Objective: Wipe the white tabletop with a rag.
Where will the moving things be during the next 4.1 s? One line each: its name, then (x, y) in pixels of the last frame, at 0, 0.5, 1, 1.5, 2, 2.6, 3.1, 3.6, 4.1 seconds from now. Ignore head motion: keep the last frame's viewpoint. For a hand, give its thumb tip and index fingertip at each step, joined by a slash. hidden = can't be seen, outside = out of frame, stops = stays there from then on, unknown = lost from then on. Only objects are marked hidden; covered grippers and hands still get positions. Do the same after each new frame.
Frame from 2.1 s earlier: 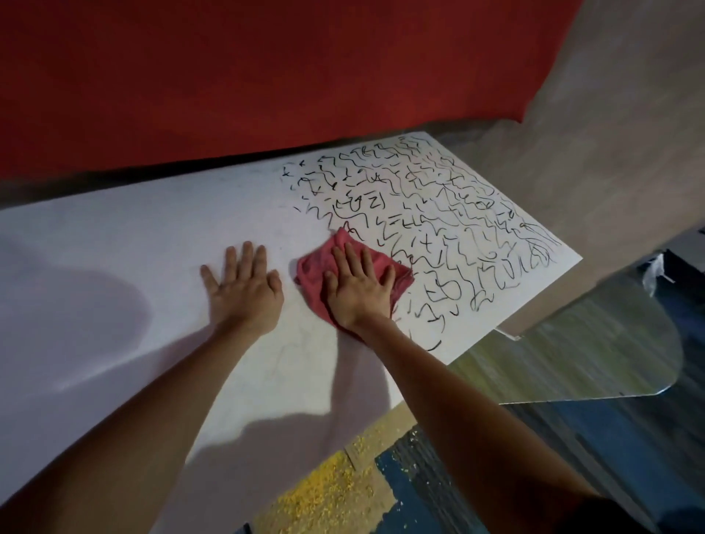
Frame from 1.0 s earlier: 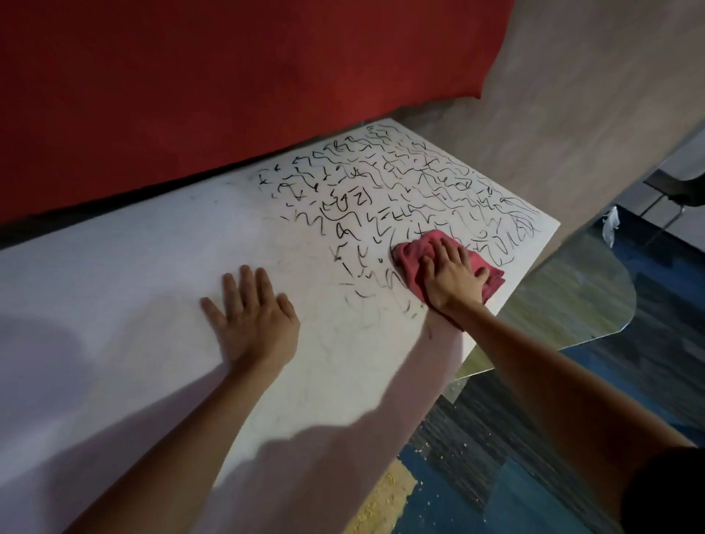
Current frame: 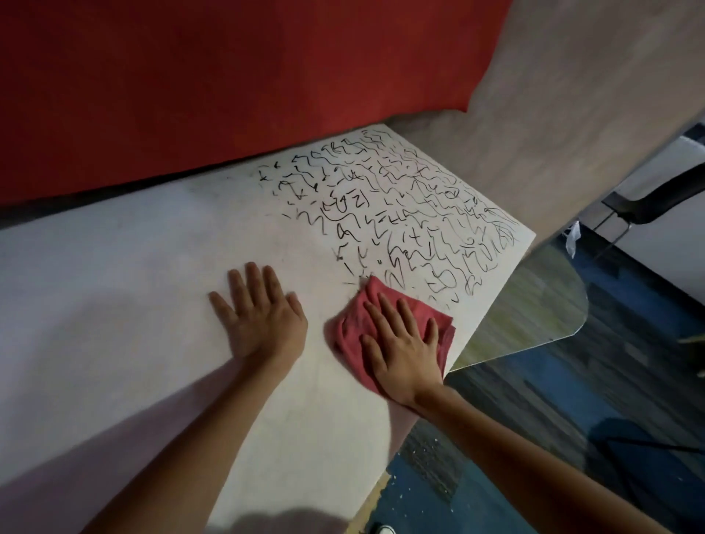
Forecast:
pink rag: (391, 336) (330, 211) (354, 286) (364, 286) (332, 233) (402, 292) (357, 359) (312, 199) (306, 227)
left hand: (285, 298)/(262, 282) (286, 294)/(264, 283) (290, 291)/(264, 279) (289, 284)/(262, 260) (283, 282)/(261, 265) (276, 321)/(257, 282) (262, 294)/(255, 292) (247, 232)/(223, 205) (256, 228)/(226, 209)
right hand: (369, 336)/(367, 295) (312, 207)/(306, 187) (338, 285)/(317, 262) (345, 292)/(329, 264) (310, 228)/(305, 205) (379, 286)/(367, 265) (332, 364)/(315, 348) (290, 196)/(284, 179) (290, 231)/(267, 216)

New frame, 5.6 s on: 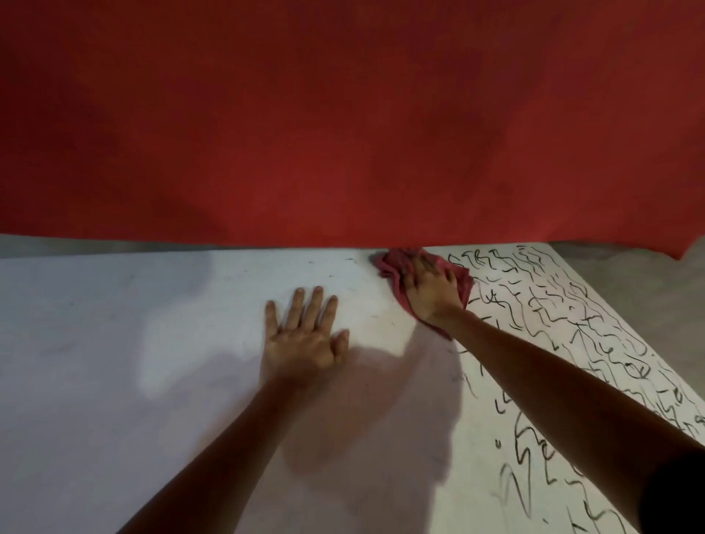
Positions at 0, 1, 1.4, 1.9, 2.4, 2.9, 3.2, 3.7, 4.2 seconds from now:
pink rag: (426, 283) (437, 305) (231, 321) (351, 281) (110, 356) (71, 307) outside outside outside
left hand: (339, 346)/(322, 338) (322, 336)/(326, 292) (71, 396)/(139, 307) (113, 381)/(123, 348) (155, 339)/(140, 319) (122, 319)/(113, 277) outside outside outside
right hand: (404, 268)/(406, 250) (417, 299)/(413, 274) (196, 318)/(206, 282) (316, 257)/(336, 251) (201, 318)/(236, 301) (294, 340)/(304, 304) (295, 344)/(305, 309) (317, 435)/(314, 388) (386, 495)/(343, 475)

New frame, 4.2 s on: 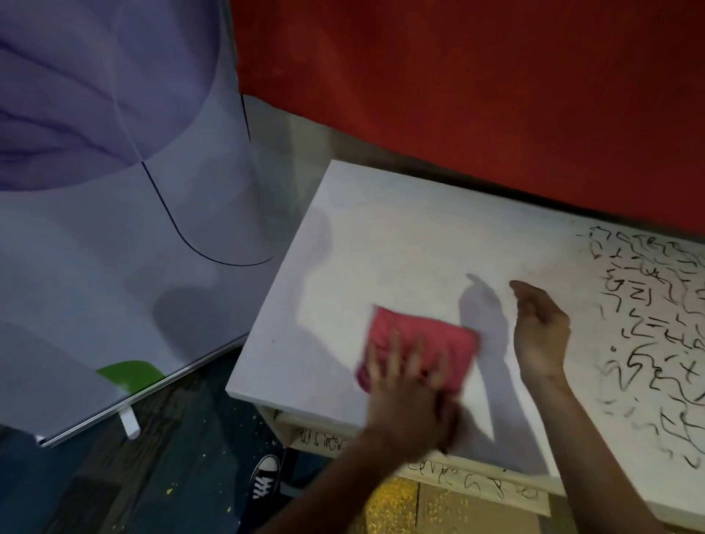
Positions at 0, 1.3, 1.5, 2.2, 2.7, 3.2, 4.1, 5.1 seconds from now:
pink rag: (419, 363) (451, 358) (467, 394) (658, 402) (658, 440) (633, 404) outside (649, 445)
left hand: (445, 393)/(429, 375) (359, 260)/(364, 241) (380, 264)/(374, 249) (502, 309)/(481, 291) (502, 302)/(493, 273) stops
right hand: (527, 302)/(506, 282) (410, 341)/(422, 314) (420, 389)/(424, 362) (603, 363)/(623, 345) (594, 408)/(617, 386) (589, 362)/(607, 342) outside (611, 391)/(638, 374)

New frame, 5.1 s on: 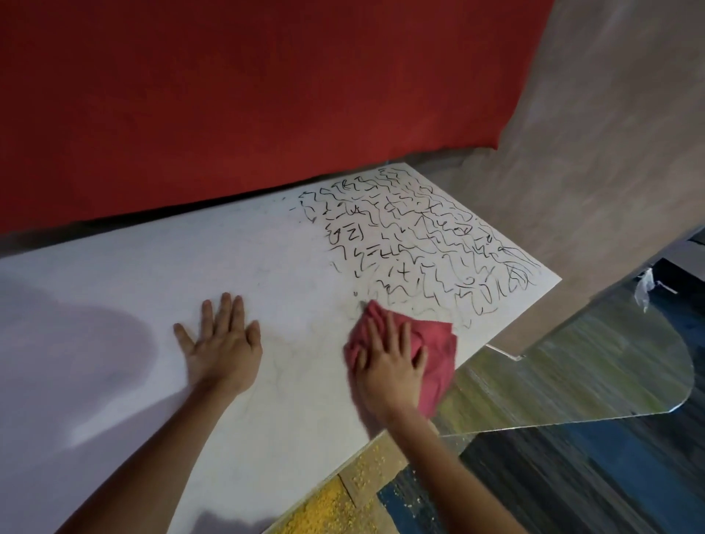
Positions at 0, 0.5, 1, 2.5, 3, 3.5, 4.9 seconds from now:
pink rag: (403, 358) (478, 300) (458, 309) (351, 261) (324, 207) (374, 279) (369, 225)
left hand: (249, 320)/(233, 292) (248, 321)/(232, 289) (260, 324)/(235, 291) (255, 318)/(230, 286) (256, 314)/(234, 304) (276, 289)/(234, 277) (266, 288)/(232, 272)
right hand: (362, 340)/(375, 307) (442, 281)/(457, 263) (416, 287)/(428, 263) (318, 267)/(310, 245) (294, 210)/(289, 194) (351, 297)/(331, 282) (343, 227)/(337, 208)

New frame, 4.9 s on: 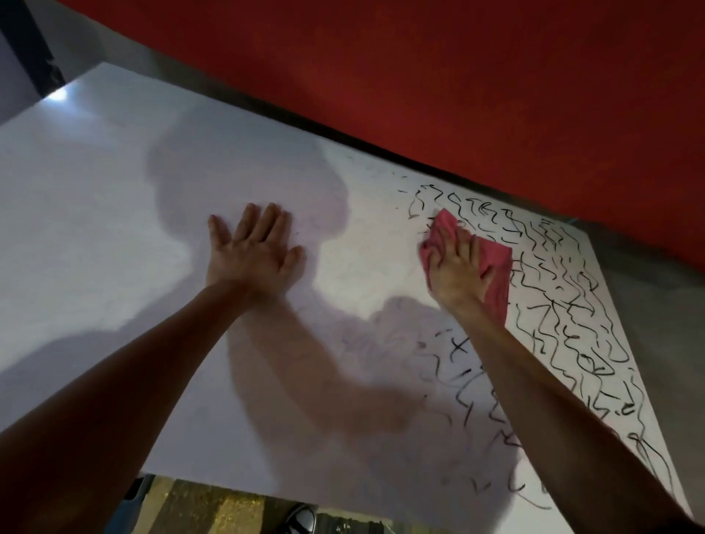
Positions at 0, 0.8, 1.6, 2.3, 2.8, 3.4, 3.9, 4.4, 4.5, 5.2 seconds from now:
pink rag: (467, 266) (442, 370) (439, 337) (427, 303) (449, 238) (433, 206) (367, 183) (373, 196) (390, 202) (490, 220)
left hand: (296, 243)/(284, 205) (298, 246)/(285, 209) (304, 244)/(287, 204) (307, 241)/(287, 201) (309, 240)/(289, 200) stops
right hand: (435, 246)/(447, 222) (394, 347)/(398, 316) (392, 332)/(389, 299) (381, 300)/(379, 276) (417, 222)/(419, 195) (402, 190)/(401, 176) (332, 170)/(329, 148) (342, 180)/(347, 160) (359, 194)/(354, 171) (468, 201)/(469, 204)

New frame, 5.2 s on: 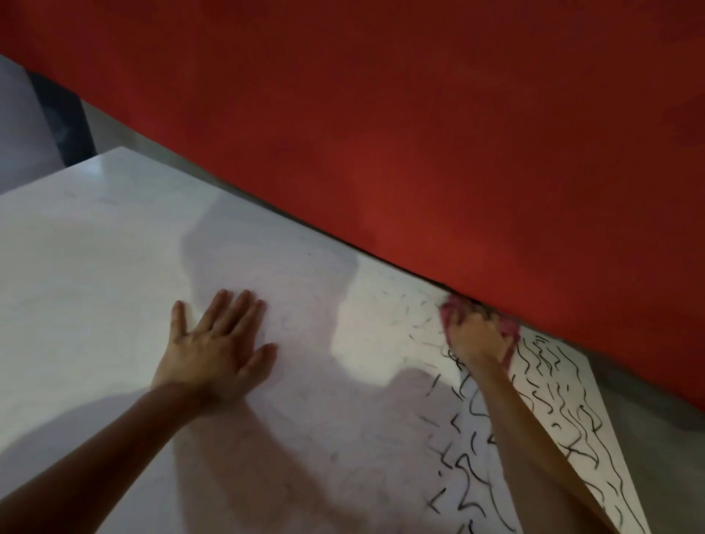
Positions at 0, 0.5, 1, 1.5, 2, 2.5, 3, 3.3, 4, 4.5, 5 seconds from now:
pink rag: (478, 330) (448, 335) (333, 499) outside (237, 364) outside outside (352, 499) outside outside (225, 521)
left hand: (270, 344)/(262, 289) (270, 344)/(261, 290) (269, 339)/(262, 296) (272, 463)/(297, 412) (270, 370)/(265, 314) outside (31, 480)/(125, 387) (31, 482)/(132, 393) (74, 467)/(134, 398) (77, 454)/(124, 403) (73, 457)/(118, 417)
right hand: (455, 308)/(457, 309) (417, 318)/(415, 300) (271, 529)/(271, 462) (347, 490)/(330, 462) outside/(386, 528) outside (328, 500)/(371, 508) (302, 515)/(353, 482) outside/(236, 525) outside/(164, 531) (175, 477)/(218, 417)

